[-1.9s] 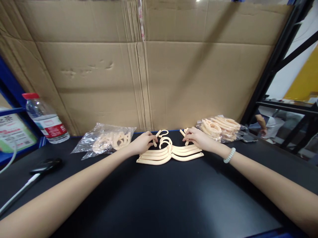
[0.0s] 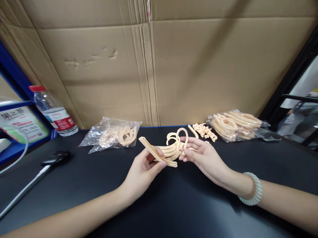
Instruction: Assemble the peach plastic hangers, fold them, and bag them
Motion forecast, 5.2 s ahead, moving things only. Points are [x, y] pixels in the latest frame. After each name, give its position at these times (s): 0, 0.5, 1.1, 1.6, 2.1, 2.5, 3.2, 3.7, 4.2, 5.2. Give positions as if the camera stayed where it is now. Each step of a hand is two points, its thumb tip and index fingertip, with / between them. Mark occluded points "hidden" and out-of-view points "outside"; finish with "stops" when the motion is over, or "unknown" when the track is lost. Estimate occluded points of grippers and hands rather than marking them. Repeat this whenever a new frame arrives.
peach hanger arm: [157, 155] [154, 156] [155, 163] [157, 166] [158, 165] [157, 162] [157, 155] [156, 154] [153, 154] [153, 154]
peach hanger hook: [184, 137] [191, 144] [182, 147] [183, 147] [184, 148] [185, 149] [179, 149] [177, 144] [176, 144] [174, 150]
peach hanger arm: [194, 132] [194, 132] [194, 132] [194, 132] [194, 132] [194, 132] [194, 132] [195, 132] [198, 126] [190, 149]
left hand: [168, 161]/[162, 158] [166, 161]/[162, 159] [168, 166]/[166, 169] [169, 167]/[167, 171] [171, 168]/[167, 171] [171, 169]/[167, 170] [178, 170]/[169, 163] [176, 165]/[167, 161] [175, 167]/[165, 162] [174, 168]/[163, 162]
right hand: [182, 151]/[181, 141] [179, 161]/[179, 158] [178, 161]/[173, 162] [178, 162]/[177, 164] [177, 163]/[179, 165] [176, 164]/[179, 165] [178, 160]/[176, 161] [199, 136]/[193, 140] [201, 126]/[198, 125] [178, 164]/[177, 160]

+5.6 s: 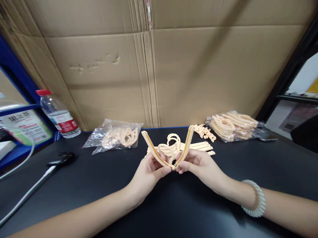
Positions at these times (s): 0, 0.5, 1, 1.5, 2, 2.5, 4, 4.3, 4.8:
peach hanger arm: [155, 154] [157, 155] [157, 156] [155, 154] [154, 155] [152, 155] [163, 166] [159, 165] [155, 148]
peach hanger hook: [172, 153] [172, 159] [176, 158] [173, 156] [171, 155] [167, 154] [182, 145] [181, 145] [171, 132]
peach hanger arm: [186, 149] [183, 152] [184, 152] [188, 151] [187, 151] [184, 152] [195, 163] [193, 163] [182, 146]
peach plastic hanger: [181, 153] [181, 153] [181, 153] [181, 153] [181, 153] [181, 153] [181, 153] [181, 153] [171, 140]
stack of peach hangers: [178, 146] [178, 146] [178, 146] [178, 146] [178, 146] [178, 146] [178, 146] [178, 146] [170, 136]
left hand: [175, 167]/[164, 162] [174, 173]/[166, 164] [175, 171]/[166, 164] [174, 170]/[163, 164] [172, 169]/[162, 162] [173, 168]/[161, 162] [165, 163]/[166, 158] [182, 211]/[183, 164] [171, 174]/[172, 145]
right hand: [178, 164]/[178, 161] [177, 168]/[175, 164] [177, 168]/[177, 165] [177, 167]/[175, 163] [175, 169]/[174, 164] [174, 169]/[174, 165] [211, 159]/[210, 160] [195, 164]/[190, 145] [181, 148]/[180, 136]

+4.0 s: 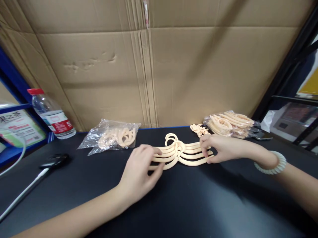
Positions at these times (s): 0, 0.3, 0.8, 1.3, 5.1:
peach hanger arm: [161, 167] [157, 166] [153, 149] [155, 144] [155, 145]
peach hanger hook: [180, 145] [179, 145] [169, 132] [170, 128] [169, 128]
peach hanger arm: [194, 163] [192, 163] [181, 146] [182, 143] [185, 144]
peach plastic hanger: [179, 155] [179, 154] [169, 140] stops
stack of peach hangers: [176, 148] [176, 147] [168, 136] [170, 132] [169, 134]
left hand: [163, 164]/[164, 159] [181, 212]/[181, 164] [170, 174]/[170, 146] [164, 162]/[167, 143] [155, 157]/[162, 148]
right hand: [209, 158]/[208, 160] [193, 164]/[189, 145] [179, 148]/[178, 136] [178, 146]/[179, 133] [221, 83]/[219, 82]

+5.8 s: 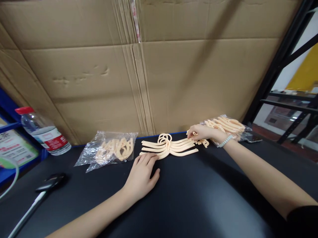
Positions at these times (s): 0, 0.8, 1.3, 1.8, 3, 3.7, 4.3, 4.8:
peach hanger arm: [155, 157] [156, 163] [158, 163] [156, 156] [155, 157] [154, 156] [151, 155] [153, 157]
peach hanger hook: [167, 138] [165, 139] [167, 139] [162, 137] [162, 146] [162, 145] [157, 133] [158, 133]
peach hanger arm: [184, 153] [184, 153] [185, 166] [179, 156] [177, 156] [177, 156] [177, 152] [180, 155]
peach notched hanger end piece: [191, 135] [190, 115] [194, 143] [201, 140] [196, 143] [197, 143] [201, 140] [205, 154]
left hand: [157, 168]/[161, 159] [157, 166]/[162, 161] [156, 165]/[163, 161] [153, 160]/[159, 156] [151, 160]/[157, 158] [151, 160]/[157, 159] [149, 160]/[156, 152] [151, 160]/[156, 153]
right hand: [194, 139]/[189, 141] [190, 113]/[189, 113] [192, 144]/[190, 144] [191, 148]/[192, 147] [190, 150]/[194, 154] [188, 152]/[194, 154] [192, 144]/[191, 145] [204, 143]/[202, 143]

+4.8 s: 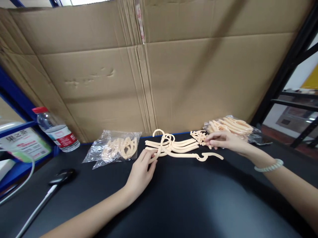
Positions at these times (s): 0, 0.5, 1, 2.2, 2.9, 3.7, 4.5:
peach hanger arm: [155, 157] [166, 174] [161, 188] [153, 185] stops
peach hanger hook: [161, 133] [176, 150] [175, 160] stops
peach hanger arm: [182, 155] [197, 173] [201, 182] [192, 180] stops
peach notched hanger end piece: [209, 155] [227, 170] [222, 174] stops
peach notched hanger end piece: hidden hidden hidden [211, 143] [211, 140] [221, 132] [210, 137]
left hand: [154, 160]/[159, 153] [164, 175]/[169, 170] [157, 188]/[159, 181] [146, 173]/[148, 171] [145, 171]/[146, 164] [152, 156]/[154, 157] [149, 158]/[153, 157]
right hand: [208, 144]/[206, 144] [222, 173]/[220, 175] [222, 172]/[220, 171] [209, 146]/[211, 145] [211, 141]/[211, 143] [220, 125]/[220, 128] [200, 148]/[202, 148]

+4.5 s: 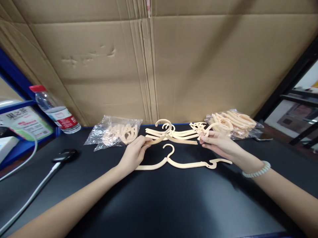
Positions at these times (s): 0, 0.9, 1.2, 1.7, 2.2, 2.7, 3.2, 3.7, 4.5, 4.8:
peach plastic hanger: [168, 137] [168, 139] [169, 137] [169, 139] [169, 137] [164, 135] [165, 149] [169, 158] [169, 154] [168, 155]
peach notched hanger end piece: [211, 128] [208, 128] [212, 125] [203, 133] [207, 129] [209, 129] [218, 136] [218, 165] [213, 156] [212, 156]
left hand: [148, 144]/[152, 143] [148, 144]/[154, 144] [147, 143]/[153, 143] [147, 143]/[153, 144] [147, 144]/[154, 144] [149, 148]/[149, 149] [145, 158]/[143, 162] [145, 173]/[144, 178] [146, 161]/[149, 161] [143, 165]/[141, 164]
right hand: [200, 138]/[202, 138] [198, 142]/[204, 140] [203, 133]/[202, 134] [198, 141]/[200, 143] [197, 140]/[201, 141] [198, 138]/[196, 136] [215, 137]/[212, 138] [218, 167]/[218, 165] [211, 157]/[216, 156] [211, 153]/[205, 150]

